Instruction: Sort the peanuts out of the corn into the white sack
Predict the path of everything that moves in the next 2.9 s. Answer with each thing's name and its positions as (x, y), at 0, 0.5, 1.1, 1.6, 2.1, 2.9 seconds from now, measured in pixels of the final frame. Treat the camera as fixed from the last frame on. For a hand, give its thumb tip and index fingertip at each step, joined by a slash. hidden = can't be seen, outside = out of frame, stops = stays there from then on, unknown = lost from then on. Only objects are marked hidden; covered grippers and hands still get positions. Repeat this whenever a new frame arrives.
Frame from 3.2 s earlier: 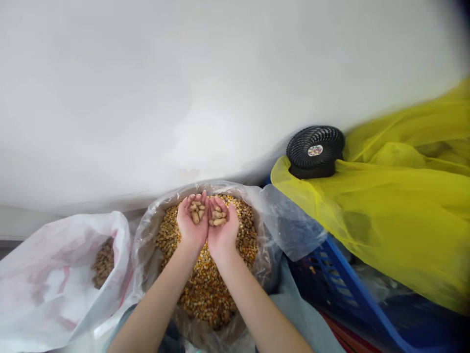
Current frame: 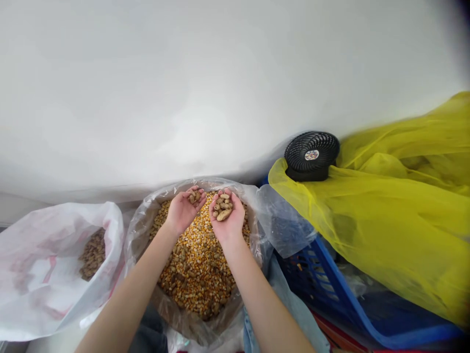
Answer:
left hand: (191, 195)/(195, 188) (196, 195)/(200, 193) (206, 193)/(217, 185) (194, 193)/(204, 189) (184, 185)/(192, 181) (178, 241)/(171, 236)

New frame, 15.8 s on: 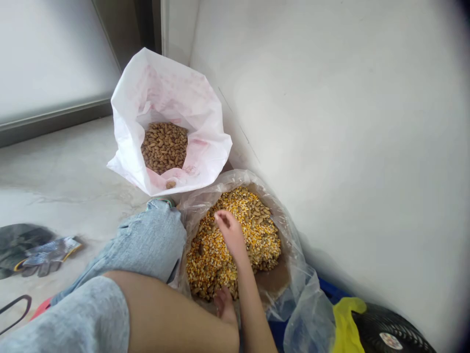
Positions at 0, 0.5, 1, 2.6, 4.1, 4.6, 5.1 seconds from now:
small handful of peanuts: hidden hidden hidden (214, 230) (230, 221) hidden hidden
right hand: (216, 219)/(213, 215) (208, 249)/(207, 245) (215, 237)/(215, 233) (209, 229)/(210, 228) (240, 216)/(235, 214) (238, 187)/(225, 180) (202, 233)/(196, 229)

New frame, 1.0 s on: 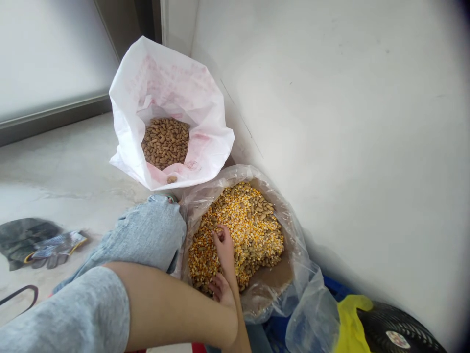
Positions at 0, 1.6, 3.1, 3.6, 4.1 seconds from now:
small handful of peanuts: hidden (215, 226) (231, 216) hidden hidden
right hand: (216, 232)/(216, 228) (210, 224)/(211, 223) (241, 211)/(236, 208) (239, 181)/(226, 173) (203, 228)/(197, 224)

